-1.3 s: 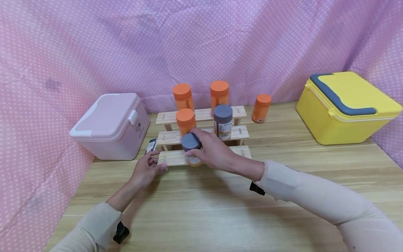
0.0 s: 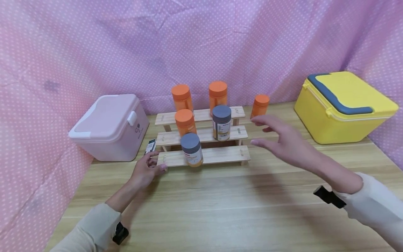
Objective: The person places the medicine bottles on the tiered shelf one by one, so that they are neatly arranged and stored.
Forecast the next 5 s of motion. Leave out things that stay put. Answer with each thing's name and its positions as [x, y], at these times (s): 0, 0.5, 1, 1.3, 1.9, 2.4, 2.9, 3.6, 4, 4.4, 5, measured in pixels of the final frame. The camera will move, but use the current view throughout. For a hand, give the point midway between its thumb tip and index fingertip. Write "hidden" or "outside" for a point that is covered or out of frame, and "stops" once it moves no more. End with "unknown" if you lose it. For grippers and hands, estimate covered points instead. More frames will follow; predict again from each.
small orange medicine bottle: [259, 108] [259, 108] [259, 108] [259, 109] [259, 109] [262, 105] [270, 113] [265, 133] [236, 145] [227, 148] [228, 147]
right hand: [251, 132] [270, 106] [264, 94] [261, 96] [258, 99] [262, 97] [271, 104] [266, 127] [233, 138] [222, 142] [222, 141]

